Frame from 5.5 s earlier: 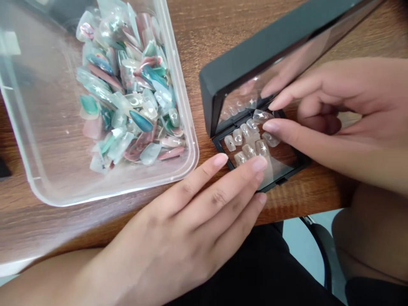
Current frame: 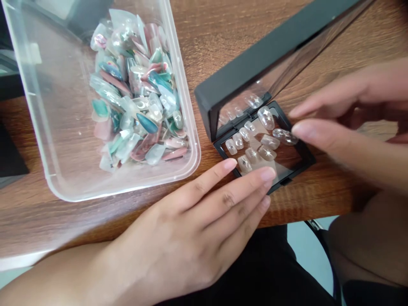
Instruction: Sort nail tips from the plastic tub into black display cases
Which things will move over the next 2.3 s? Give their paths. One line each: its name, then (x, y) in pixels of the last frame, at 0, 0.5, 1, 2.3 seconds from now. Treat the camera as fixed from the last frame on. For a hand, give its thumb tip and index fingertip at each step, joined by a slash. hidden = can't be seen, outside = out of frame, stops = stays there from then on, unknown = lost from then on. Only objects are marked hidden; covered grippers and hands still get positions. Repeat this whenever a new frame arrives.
left hand: (239, 237)/(270, 202) (245, 234)/(267, 206) (242, 227)/(264, 208) (243, 234)/(276, 210)

